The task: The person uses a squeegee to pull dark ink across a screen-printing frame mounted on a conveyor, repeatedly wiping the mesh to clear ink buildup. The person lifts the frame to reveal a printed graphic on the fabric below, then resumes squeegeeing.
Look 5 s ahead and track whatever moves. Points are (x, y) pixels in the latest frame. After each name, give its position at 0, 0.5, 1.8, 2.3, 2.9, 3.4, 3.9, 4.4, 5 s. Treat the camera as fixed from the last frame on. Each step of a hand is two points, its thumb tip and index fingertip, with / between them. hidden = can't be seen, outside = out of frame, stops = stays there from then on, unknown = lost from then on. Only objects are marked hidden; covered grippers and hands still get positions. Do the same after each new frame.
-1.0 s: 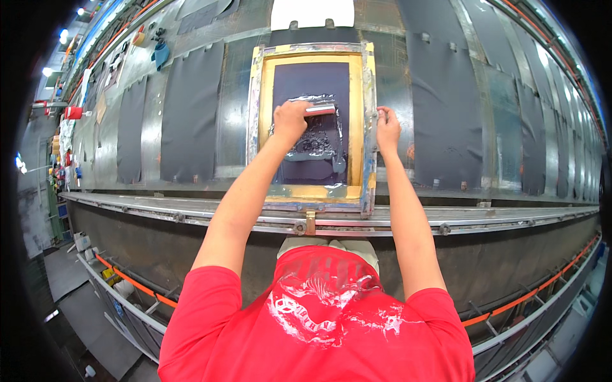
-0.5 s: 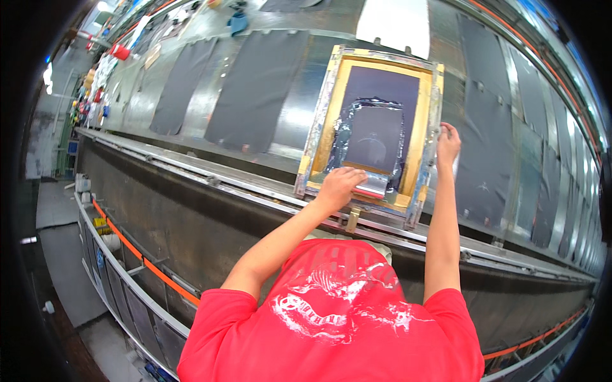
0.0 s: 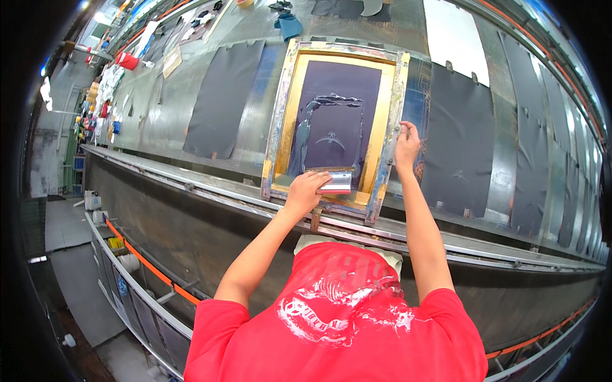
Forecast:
metal squeegee with red edge: (330, 180) (317, 176) (319, 177) (228, 159) (210, 168) (221, 127) (223, 106) (214, 136) (201, 163)
screen-printing frame with yellow border: (336, 126) (327, 132) (327, 130) (238, 116) (226, 118) (229, 118) (225, 119) (228, 115) (217, 111)
left hand: (320, 190)/(330, 177) (304, 182)/(317, 173) (308, 178)/(318, 172) (222, 165)/(227, 154) (202, 173)/(208, 165) (211, 130)/(219, 124) (213, 108)/(221, 103) (205, 136)/(212, 131) (195, 168)/(198, 158)
right hand: (404, 128)/(402, 126) (394, 130)/(393, 128) (396, 122)/(395, 121) (291, 105)/(291, 104) (271, 108)/(272, 107) (274, 109)/(275, 108) (270, 108)/(271, 107) (271, 106)/(274, 105) (261, 102)/(264, 101)

